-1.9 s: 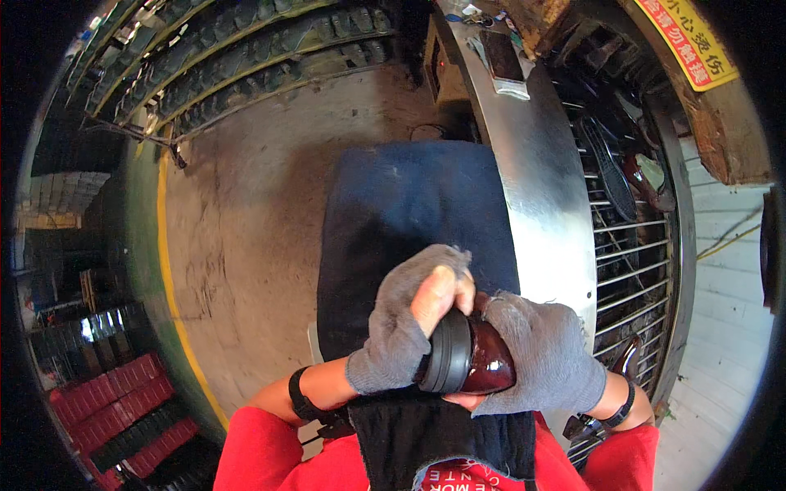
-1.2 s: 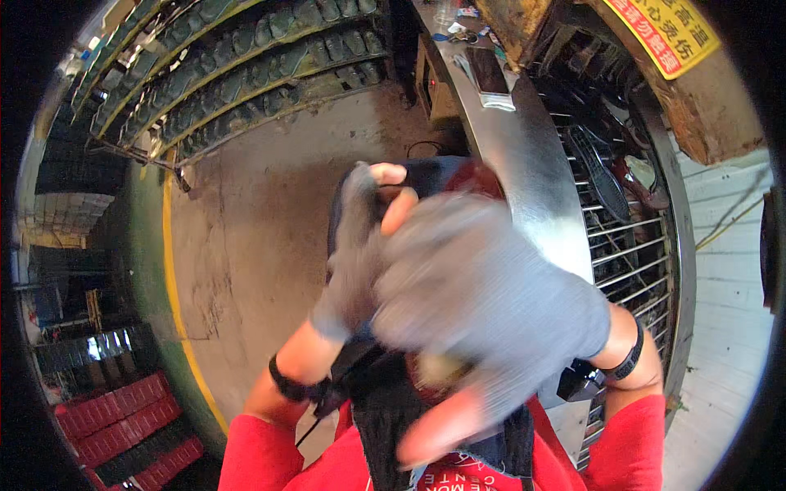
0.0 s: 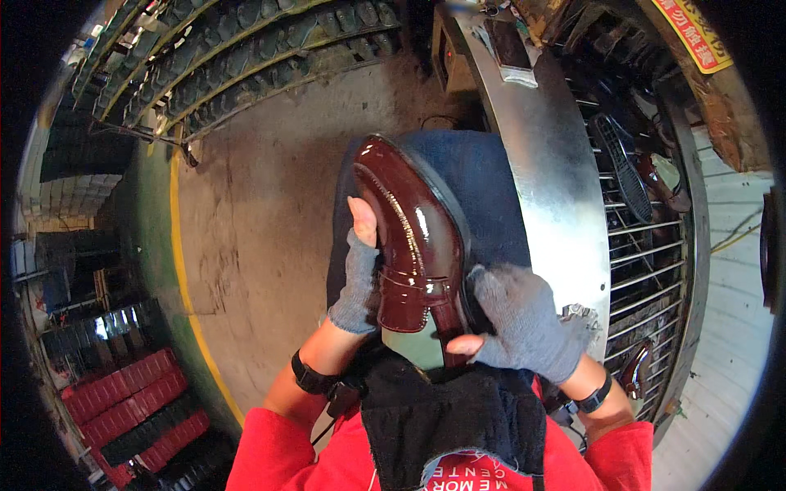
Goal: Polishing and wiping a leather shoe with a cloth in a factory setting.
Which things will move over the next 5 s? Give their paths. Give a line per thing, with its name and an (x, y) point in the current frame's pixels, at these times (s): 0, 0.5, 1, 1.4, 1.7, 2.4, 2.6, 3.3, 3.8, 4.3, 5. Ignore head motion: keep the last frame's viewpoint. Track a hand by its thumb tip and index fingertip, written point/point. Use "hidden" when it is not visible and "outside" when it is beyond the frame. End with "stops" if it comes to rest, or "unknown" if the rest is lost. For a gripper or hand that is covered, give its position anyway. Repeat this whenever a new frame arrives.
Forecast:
burgundy loafer with black sole: (418, 252) (443, 261) (466, 241) (474, 278) (463, 255) (475, 181) (556, 217) (645, 347) stops
black rubber sole: (621, 166) (621, 166) (621, 166) (621, 166) (621, 166) (621, 166) (621, 166) (627, 183) (539, 199) (486, 220) (447, 282)
burgundy loafer upper on green last: (666, 182) (666, 182) (666, 182) (666, 182) (666, 182) (666, 182) (666, 182) (666, 182) (666, 182) (692, 242) (518, 232)
left hand: (344, 201)/(415, 197) (372, 248)/(412, 194) (406, 199)/(423, 152) (494, 100)/(492, 171) (441, 149)/(454, 139) (440, 215)/(439, 195) (447, 194)/(478, 208) (450, 213)/(459, 219) (525, 237)/(532, 226) (458, 229)/(461, 234) (488, 149)/(476, 112)
right hand: (450, 346)/(475, 273) (443, 290)/(480, 178) (515, 237)/(461, 214) (522, 224)/(461, 227) (502, 306)/(475, 259) (492, 199)/(470, 188) (579, 232)/(553, 215) (610, 220)/(618, 219) (629, 165)/(606, 156) (683, 216)/(680, 220) (546, 294)/(518, 252)

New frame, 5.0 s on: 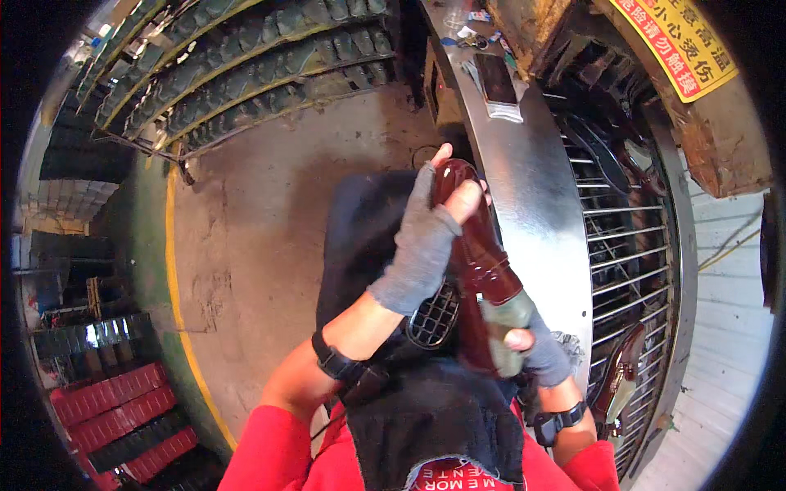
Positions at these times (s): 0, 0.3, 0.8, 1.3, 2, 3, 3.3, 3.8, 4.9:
black rubber sole: (434, 309) (434, 309) (434, 309) (454, 264) (415, 221) (402, 253) (396, 234) (432, 246) (434, 320)
burgundy loafer upper on green last: (484, 270) (467, 288) (505, 300) (512, 298) (457, 263) (430, 289) (413, 301) (452, 295) (472, 326)
left hand: (463, 192)/(455, 154) (415, 175)/(478, 158) (483, 310)/(493, 235) (473, 234)/(495, 209) (396, 150)/(439, 136) (435, 287)/(433, 186) (412, 310)/(393, 200) (343, 348)/(392, 236) (442, 337)/(447, 275)
right hand: (520, 320)/(496, 282) (519, 256)/(449, 273) (506, 299)/(465, 317) (526, 291)/(473, 302) (503, 245)/(464, 239) (478, 273)/(434, 277) (463, 285)/(431, 280) (555, 264)/(530, 251) (447, 374)/(464, 280)

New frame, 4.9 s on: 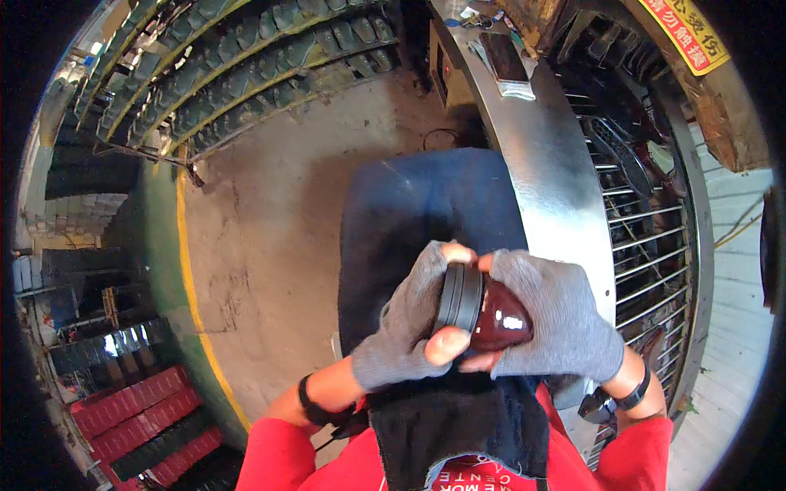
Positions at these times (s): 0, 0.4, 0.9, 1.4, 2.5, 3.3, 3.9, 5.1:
black rubber sole: (457, 307) (460, 364) (462, 386) (413, 406) (477, 250) (444, 239) (457, 196) (453, 260)
burgundy loafer upper on green last: (501, 317) (504, 363) (501, 386) (468, 353) (435, 287) (401, 287) (464, 284) (486, 257)
left hand: (469, 331)/(470, 262) (465, 287)/(472, 317) (470, 315)/(480, 317) (410, 240)/(422, 214) (355, 237)/(432, 219) (308, 260)/(395, 232) (448, 285)/(411, 219) (465, 228)/(456, 230)
right hand: (474, 367)/(489, 267) (479, 416)/(499, 322) (478, 424)/(493, 338) (517, 337)/(446, 291) (478, 341)/(489, 262) (426, 328)/(452, 216) (469, 289)/(469, 188) (508, 277)/(481, 270)

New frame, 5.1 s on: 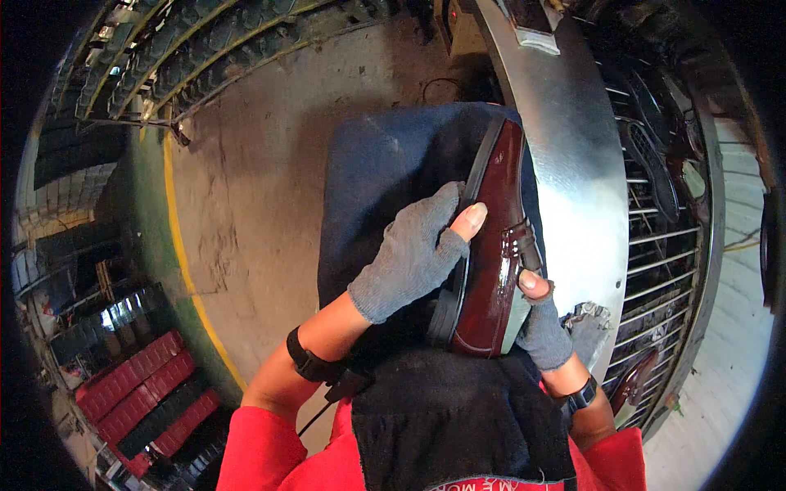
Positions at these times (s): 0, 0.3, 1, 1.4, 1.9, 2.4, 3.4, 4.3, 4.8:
black rubber sole: (459, 245) (453, 227) (458, 212) (453, 227) (451, 283) (452, 228) (456, 220) (444, 204) (447, 226)
burgundy loafer upper on green last: (497, 245) (491, 238) (491, 230) (487, 233) (487, 250) (483, 234) (493, 232) (480, 226) (482, 233)
left hand: (477, 213)/(465, 210) (459, 213)/(455, 203) (476, 227)/(448, 174) (513, 91)/(512, 148) (493, 143)/(490, 127) (437, 107)/(493, 111) (441, 249)/(425, 209) (443, 209)/(429, 209) (439, 216)/(440, 208)
right hand: (522, 273)/(489, 254) (521, 279)/(481, 251) (508, 274)/(476, 248) (500, 285)/(474, 249) (498, 286)/(473, 263) (510, 278)/(472, 245) (517, 268)/(474, 250) (492, 274)/(466, 248) (501, 272)/(466, 248)

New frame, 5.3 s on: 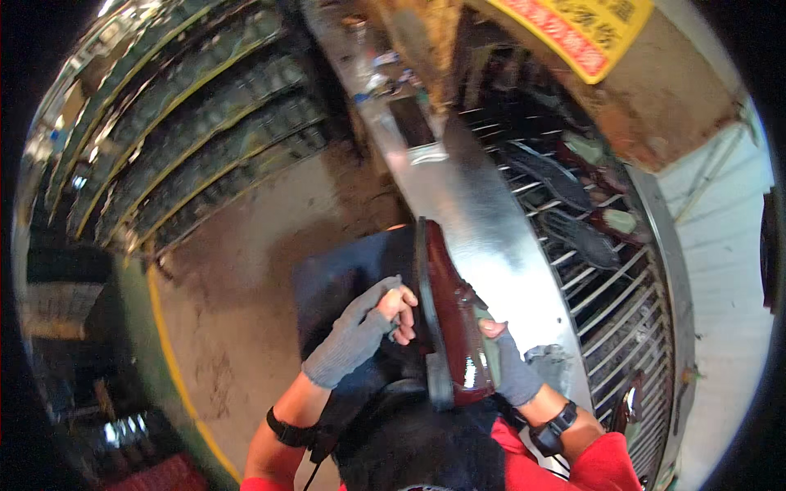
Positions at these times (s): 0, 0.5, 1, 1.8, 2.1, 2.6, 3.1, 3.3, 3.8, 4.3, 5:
black rubber sole: (429, 313) (617, 343) (569, 409) stops
burgundy loafer upper on green last: (461, 319) (624, 345) (605, 392) stops
black rubber sole: (580, 239) (580, 239) (523, 241) (406, 316) (407, 321) (388, 358) (379, 307) (360, 304) (367, 325) (359, 329) (417, 329)
burgundy loafer upper on green last: (617, 223) (617, 223) (617, 223) (621, 247) (559, 292) (411, 350) (439, 337) (402, 343) (391, 354) (378, 379) (434, 369)
left hand: (401, 299)/(414, 302) (378, 311)/(389, 318) (395, 310)/(411, 316) (391, 316)/(396, 310) (405, 294)/(405, 260) (351, 284)/(404, 247) (346, 258)/(382, 232) (321, 260)/(372, 233) (328, 272)/(397, 252) (392, 392)/(379, 302) (382, 377)/(401, 292)
right hand: (486, 320)/(454, 313) (612, 343)/(631, 314) (544, 269)/(539, 228) (631, 235)/(625, 231) (582, 312)/(550, 303) (460, 321)/(416, 331) (484, 308)/(426, 323) (442, 314)/(403, 320) (443, 321)/(405, 323) (428, 353)/(392, 365) (476, 333)/(463, 283)

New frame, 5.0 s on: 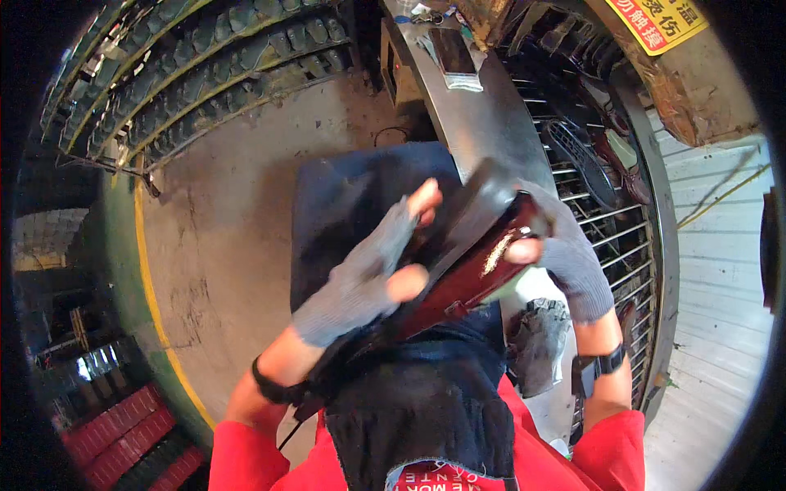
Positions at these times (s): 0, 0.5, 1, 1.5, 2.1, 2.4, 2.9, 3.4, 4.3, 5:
black rubber sole: (436, 245) (432, 238) (419, 314) (415, 343) (419, 286) (463, 199) (427, 270) (428, 238) (393, 296) (382, 224)
burgundy loafer upper on green last: (473, 276) (462, 252) (467, 319) (455, 343) (454, 277) (415, 216) (382, 284) (400, 284) (427, 294) (398, 211)
left hand: (409, 280)/(430, 196) (431, 238)/(432, 212) (430, 345)/(430, 267) (413, 269)/(422, 302) (369, 212)/(403, 239) (367, 195)/(386, 191) (317, 220)/(389, 222) (323, 257)/(382, 225) (423, 128)/(445, 206) (359, 194)/(354, 157)
right hand: (509, 251)/(493, 203) (445, 295)/(451, 221) (437, 372)/(455, 275) (433, 398)/(450, 306) (506, 218)/(443, 240) (377, 428)/(376, 344) (448, 296)/(445, 300) (398, 309)/(429, 206) (465, 243)/(419, 241) (419, 223)/(397, 218)

